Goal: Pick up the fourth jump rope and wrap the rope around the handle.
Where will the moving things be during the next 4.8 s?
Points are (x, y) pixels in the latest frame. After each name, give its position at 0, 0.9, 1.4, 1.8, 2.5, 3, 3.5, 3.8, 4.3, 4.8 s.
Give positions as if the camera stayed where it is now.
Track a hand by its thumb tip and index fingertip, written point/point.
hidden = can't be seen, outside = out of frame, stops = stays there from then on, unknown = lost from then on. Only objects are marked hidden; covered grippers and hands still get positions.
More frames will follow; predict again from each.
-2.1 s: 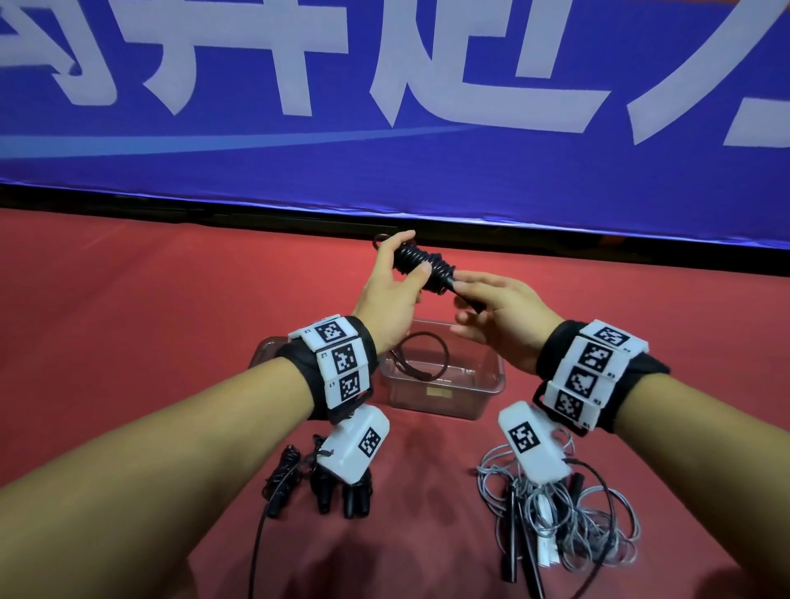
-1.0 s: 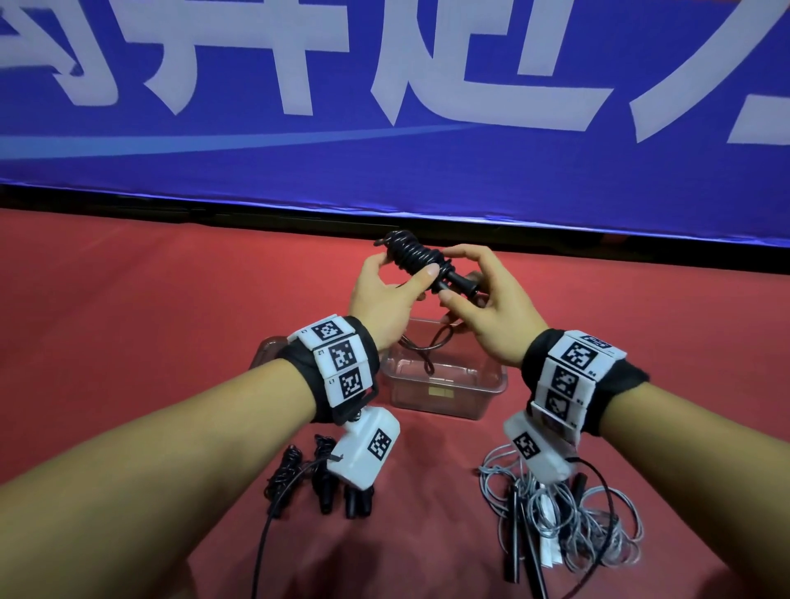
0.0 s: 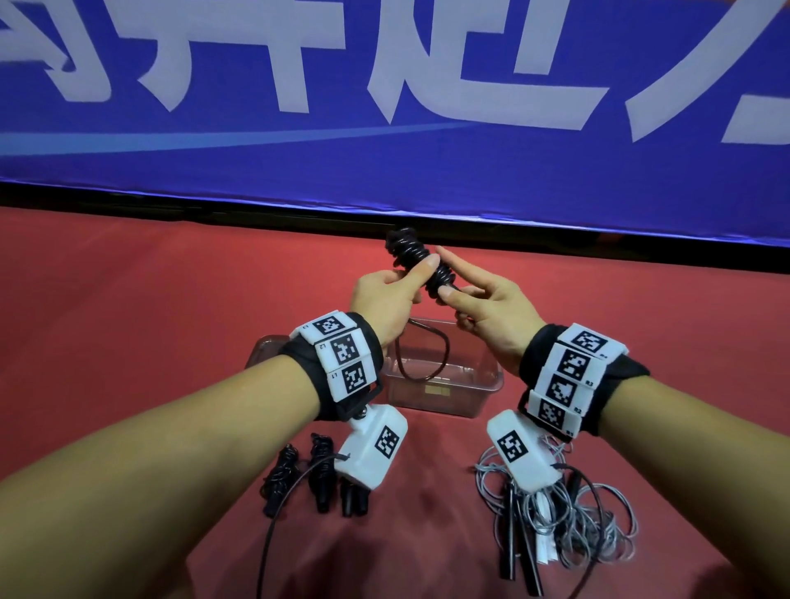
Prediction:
black jump rope with black cord: (427, 269) (443, 269) (446, 274) (436, 290) (436, 286) (443, 291) (435, 288) (431, 298) (438, 295) (445, 307)
left hand: (431, 250)/(425, 285) (436, 298)/(431, 285) (453, 293)/(449, 280) (447, 283)/(421, 282) (441, 300)/(439, 271) (442, 275)/(431, 284) (428, 266)/(425, 267) (426, 277)/(413, 275) (422, 268)/(426, 281) (434, 297)/(429, 308)
right hand: (440, 291)/(440, 245) (454, 286)/(455, 256) (443, 298)/(455, 266) (433, 310)/(431, 280) (461, 281)/(446, 293) (443, 299)/(443, 273) (444, 296)/(443, 271) (440, 287)/(439, 281) (447, 288)/(448, 282) (451, 295)/(456, 293)

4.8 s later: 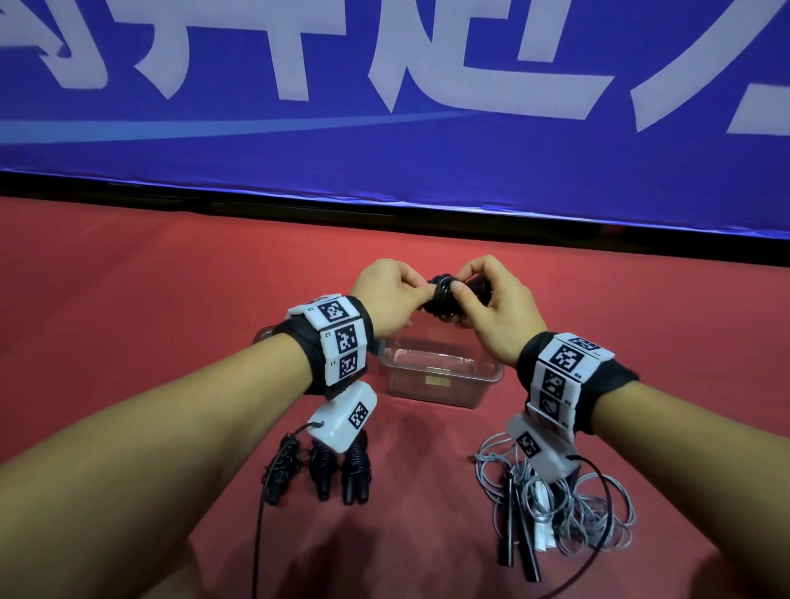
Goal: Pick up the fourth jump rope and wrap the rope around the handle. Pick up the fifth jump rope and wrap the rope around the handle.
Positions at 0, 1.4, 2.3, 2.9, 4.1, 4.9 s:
black jump rope with black cord: (447, 296) (454, 290) (454, 302) (440, 295) (411, 371) (405, 473)
left hand: (436, 286)/(430, 297) (443, 274)/(448, 276) (438, 291)/(439, 285) (421, 288)/(417, 290) (412, 349)/(411, 341) (406, 442)/(406, 443)
right hand: (454, 284)/(458, 282) (456, 270)/(469, 274) (450, 284)/(462, 284) (452, 290)/(454, 283) (403, 366)/(419, 359) (414, 458)/(414, 461)

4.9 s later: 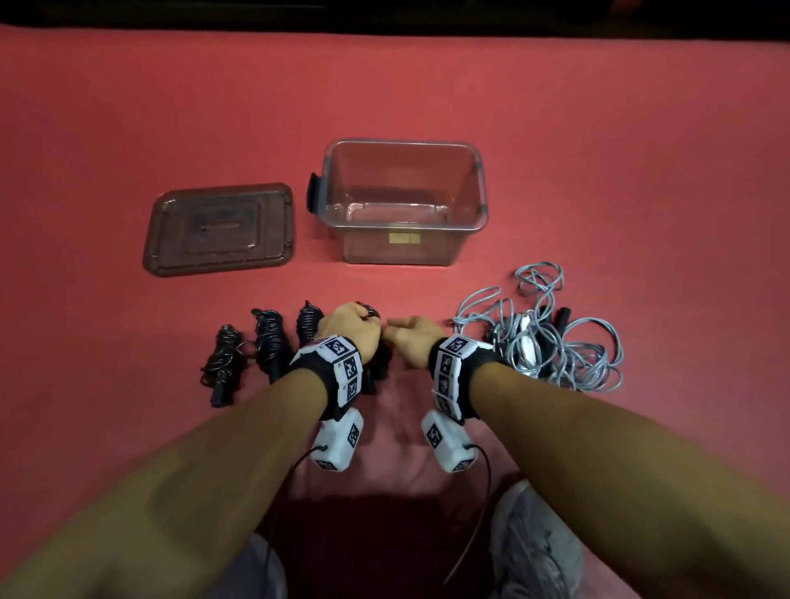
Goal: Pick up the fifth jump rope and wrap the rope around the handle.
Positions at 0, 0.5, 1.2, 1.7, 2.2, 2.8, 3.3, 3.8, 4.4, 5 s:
gray jump rope with long black handles: (489, 336) (489, 336) (480, 353) (427, 288) (385, 76) (418, 75) (398, 39) (417, 83) (446, 16) (431, 23)
left hand: (371, 317)/(370, 317) (483, 356)/(481, 369) (483, 350)/(471, 339) (442, 266)/(444, 264) outside/(419, 18) outside outside/(371, 19) outside/(379, 59) outside/(380, 71) (356, 31)/(393, 30)
right hand: (381, 334)/(381, 338) (522, 333)/(527, 344) (498, 333)/(506, 347) (413, 242)/(431, 270) (384, 30)/(377, 53) (329, 10)/(342, 36) outside/(356, 5) (338, 54)/outside (385, 16)/outside (372, 24)/(354, 18)

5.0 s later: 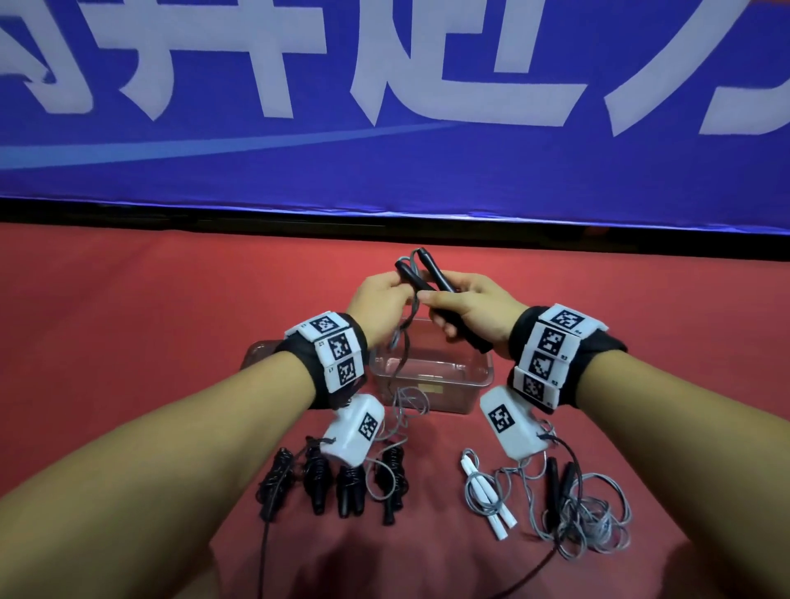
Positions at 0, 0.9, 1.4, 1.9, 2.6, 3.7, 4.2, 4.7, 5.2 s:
gray jump rope with long black handles: (444, 300) (439, 305) (453, 277) (415, 282) (436, 289) (443, 302) (439, 286) (424, 294) (435, 287)
left hand: (413, 297)/(428, 293) (418, 261)/(427, 280) (421, 302)/(430, 292) (406, 251)/(407, 289) (402, 260)/(409, 288) (404, 263)/(419, 275) (400, 270)/(409, 282) (395, 269)/(398, 287) (403, 253)/(411, 274)
right hand: (420, 295)/(411, 289) (415, 308)/(415, 255) (450, 288)/(436, 240) (419, 274)/(401, 245) (424, 298)/(419, 249) (427, 291)/(410, 287) (431, 302)/(420, 263) (414, 306)/(409, 269) (423, 295)/(413, 262)

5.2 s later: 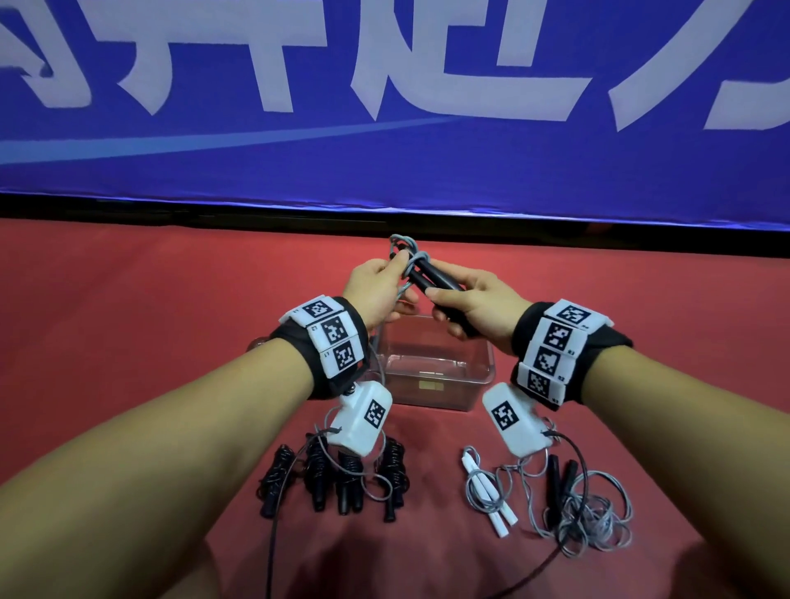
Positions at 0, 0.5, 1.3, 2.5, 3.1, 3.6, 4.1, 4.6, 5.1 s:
gray jump rope with long black handles: (437, 284) (426, 270) (432, 270) (434, 280) (425, 280) (434, 286) (436, 272) (417, 299) (430, 283)
left hand: (405, 249)/(412, 270) (410, 237)/(416, 276) (407, 244)/(415, 257) (409, 248)/(417, 262) (404, 237)/(404, 285) (403, 251)/(418, 262) (402, 250)/(395, 257) (393, 251)/(397, 275) (397, 247)/(413, 262)
right hand: (425, 291)/(415, 259) (433, 281)/(414, 231) (430, 283)/(426, 236) (424, 283)/(407, 253) (423, 289)/(411, 245) (422, 291)/(409, 265) (437, 292)/(424, 239) (419, 302)/(410, 275) (420, 291)/(413, 258)

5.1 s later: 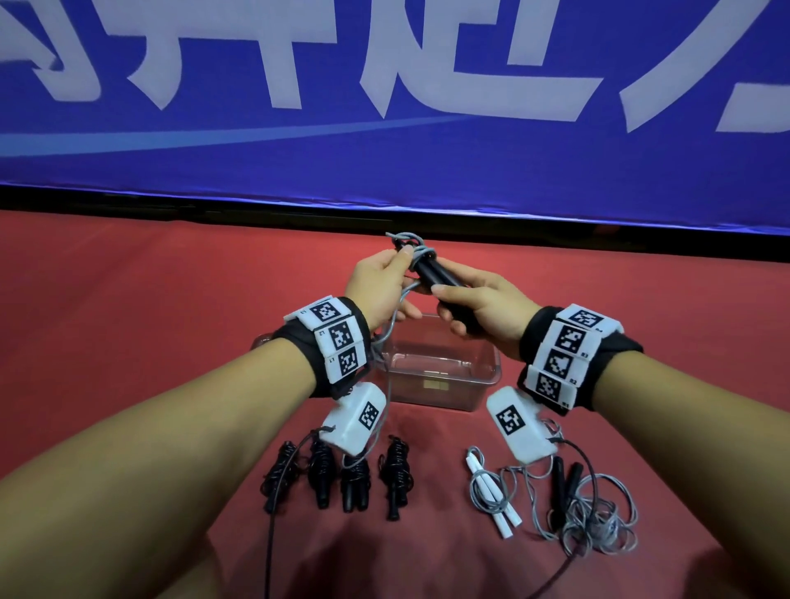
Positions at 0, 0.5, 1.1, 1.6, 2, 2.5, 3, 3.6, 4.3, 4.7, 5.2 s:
gray jump rope with long black handles: (441, 282) (435, 273) (444, 286) (447, 262) (432, 269) (446, 277) (451, 260) (432, 270) (450, 256) (437, 273) (447, 281)
left hand: (408, 245)/(424, 261) (417, 239)/(419, 269) (421, 250)/(430, 262) (427, 283)/(422, 262) (420, 239)/(420, 275) (418, 240)/(427, 250) (445, 270)/(443, 276) (423, 242)/(421, 264) (430, 264)/(428, 284) (428, 247)/(412, 283) (427, 253)/(428, 280)
right hand: (431, 290)/(424, 257) (444, 286)/(421, 240) (432, 290)/(417, 264) (447, 278)/(439, 229) (433, 285)/(427, 236) (442, 260)/(425, 254) (444, 276)/(445, 235) (431, 298)/(436, 241) (450, 268)/(445, 242) (429, 290)/(429, 241) (441, 283)/(425, 280)

